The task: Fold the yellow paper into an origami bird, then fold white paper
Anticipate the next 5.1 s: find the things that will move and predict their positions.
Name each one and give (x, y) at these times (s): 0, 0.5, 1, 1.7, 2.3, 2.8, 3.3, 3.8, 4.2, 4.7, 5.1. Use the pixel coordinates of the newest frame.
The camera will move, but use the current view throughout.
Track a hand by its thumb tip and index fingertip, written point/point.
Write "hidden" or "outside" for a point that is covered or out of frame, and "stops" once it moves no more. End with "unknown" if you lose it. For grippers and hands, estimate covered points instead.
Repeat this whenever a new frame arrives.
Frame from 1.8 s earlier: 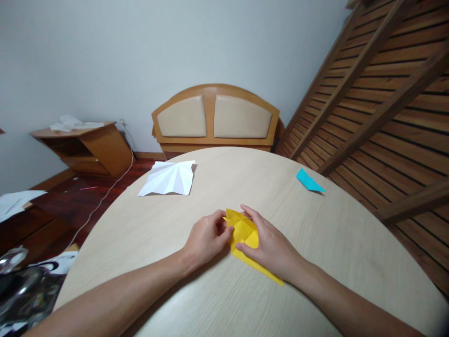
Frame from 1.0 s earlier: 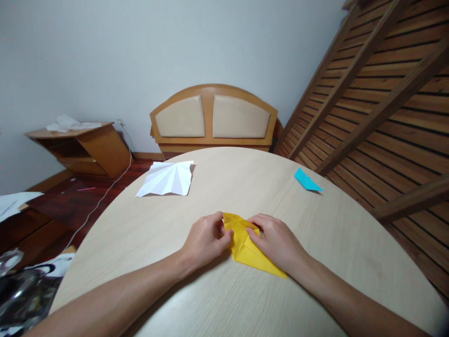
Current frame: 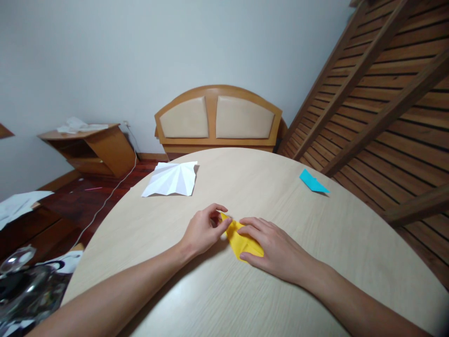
yellow origami paper: (248, 246) (256, 264) (253, 269) (250, 254) (252, 237) (252, 235) stops
left hand: (230, 218)/(229, 213) (236, 228)/(237, 220) (238, 225)/(237, 228) (223, 224)/(228, 225) (227, 234)/(227, 236) (221, 228)/(220, 231) (255, 294)/(248, 241) (259, 305)/(251, 246) (261, 304)/(252, 242) (254, 284)/(242, 240) (236, 261)/(227, 234)
right hand: (243, 255)/(236, 237) (244, 233)/(242, 237) (241, 229)/(239, 233) (247, 251)/(245, 248) (246, 236)/(248, 238) (247, 232)/(250, 240) stops

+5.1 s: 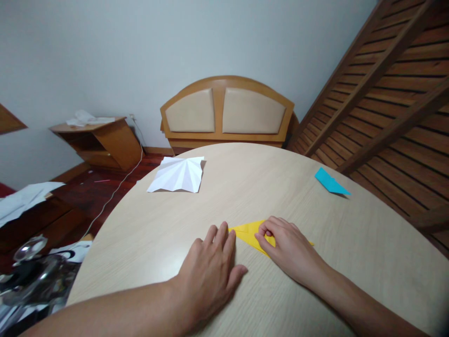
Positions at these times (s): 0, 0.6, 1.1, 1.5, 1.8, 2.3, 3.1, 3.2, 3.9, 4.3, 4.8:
yellow origami paper: (262, 236) (262, 236) (263, 236) (263, 237) (262, 237) (262, 236) (263, 236) (263, 236) (261, 236) (259, 230) (249, 221)
left hand: (245, 265)/(235, 235) (235, 248)/(231, 238) (233, 229)/(233, 231) (233, 225)/(232, 230) (231, 226)/(232, 227) (266, 288)/(253, 254) (249, 264)/(238, 249) (243, 257)/(234, 246) (259, 289)/(259, 242) (255, 286)/(253, 240) (249, 270)/(249, 231)
right hand: (258, 232)/(261, 240) (259, 232)/(262, 240) (259, 231)/(262, 239) (260, 232)/(262, 240) (259, 231)/(262, 240) (258, 231)/(261, 238) (259, 231)/(262, 239) (259, 231)/(262, 239) (258, 231)/(261, 237) (262, 259)/(249, 242) (250, 272)/(244, 235)

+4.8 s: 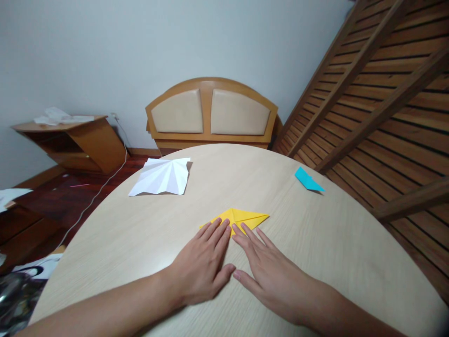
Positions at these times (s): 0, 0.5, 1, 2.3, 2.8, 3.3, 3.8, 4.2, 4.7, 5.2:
yellow origami paper: (234, 220) (235, 222) (235, 222) (234, 222) (236, 224) (237, 224) (235, 226) (239, 231) (242, 232) (237, 227)
left hand: (233, 269)/(234, 230) (236, 270)/(232, 231) (238, 271)/(236, 232) (229, 242)/(217, 217) (230, 247)/(237, 225) (230, 244)/(238, 232) (228, 241)/(234, 235) (228, 241)/(231, 242) (231, 246)/(238, 242) (226, 240)/(234, 237)
right hand: (234, 271)/(229, 234) (247, 266)/(248, 226) (247, 245)/(247, 215) (238, 249)/(234, 223) (240, 242)/(234, 226) (240, 239)/(234, 227) (241, 235)/(235, 229) (239, 243)/(235, 220) (238, 248)/(235, 215) (245, 244)/(243, 237)

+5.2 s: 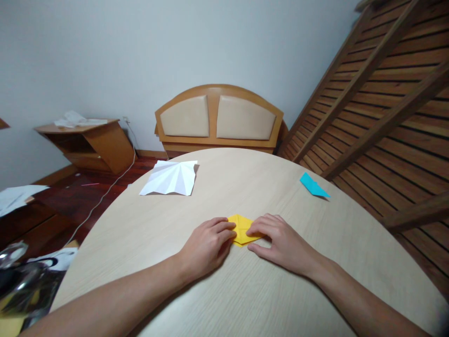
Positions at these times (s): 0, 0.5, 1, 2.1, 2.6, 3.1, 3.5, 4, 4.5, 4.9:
yellow origami paper: (242, 229) (241, 230) (240, 230) (243, 229) (246, 243) (240, 249) (244, 243) (243, 238) stops
left hand: (231, 241)/(239, 238) (232, 233)/(233, 238) (231, 238)/(240, 236) (240, 263)/(244, 234) (236, 248)/(242, 234) (236, 247)/(238, 241) (242, 263)/(239, 259) (236, 253)/(237, 254) (234, 249)/(238, 247) (232, 244)/(234, 248)
right hand: (250, 246)/(248, 239) (249, 232)/(249, 240) (249, 233)/(243, 235) (265, 245)/(268, 249) (254, 261)/(245, 260) (259, 259)/(241, 246) (253, 260)/(246, 250) (250, 250)/(249, 256) (251, 240)/(249, 246) (252, 238)/(248, 242)

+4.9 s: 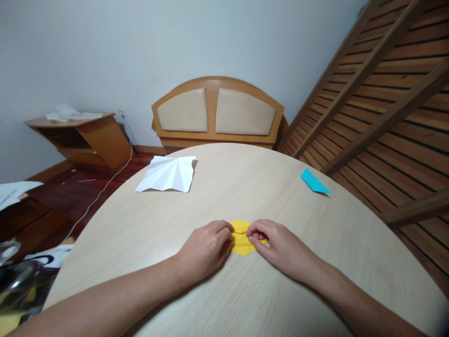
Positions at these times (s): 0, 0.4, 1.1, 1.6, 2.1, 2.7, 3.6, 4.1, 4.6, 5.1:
left hand: (231, 242)/(233, 245) (233, 250)/(241, 246) (246, 282)/(240, 255) (249, 283)/(244, 236) (250, 288)/(243, 238) (246, 265)/(245, 233) (236, 236)/(236, 240) (237, 234)/(236, 236) (237, 237)/(237, 238) (239, 239)/(238, 241)
right hand: (251, 236)/(247, 240) (251, 238)/(247, 245) (263, 255)/(260, 253) (263, 264)/(261, 239) (266, 263)/(260, 234) (265, 260)/(261, 237) (257, 235)/(257, 242) (257, 231)/(257, 240) (249, 236)/(248, 239) (248, 237)/(246, 243)

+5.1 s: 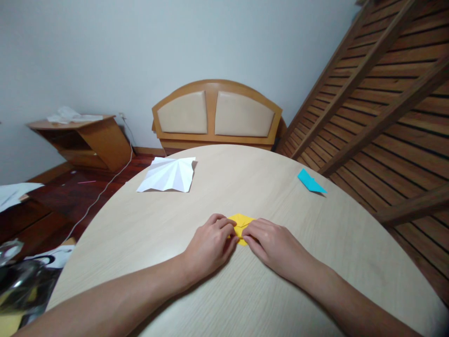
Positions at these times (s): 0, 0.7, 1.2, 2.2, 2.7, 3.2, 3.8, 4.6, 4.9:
left hand: (237, 237)/(236, 239) (233, 235)/(233, 234) (232, 233)/(232, 233) (238, 249)/(243, 241) (237, 259)/(241, 238) (237, 261)/(242, 235) (235, 260)/(247, 236) (217, 241)/(216, 245) (226, 254)/(240, 239)
right hand: (246, 235)/(244, 241) (246, 229)/(251, 235) (246, 228)/(250, 234) (253, 230)/(252, 233) (263, 244)/(248, 235) (283, 249)/(268, 246) (245, 257)/(238, 233) (246, 265)/(240, 235) (248, 264)/(239, 235)

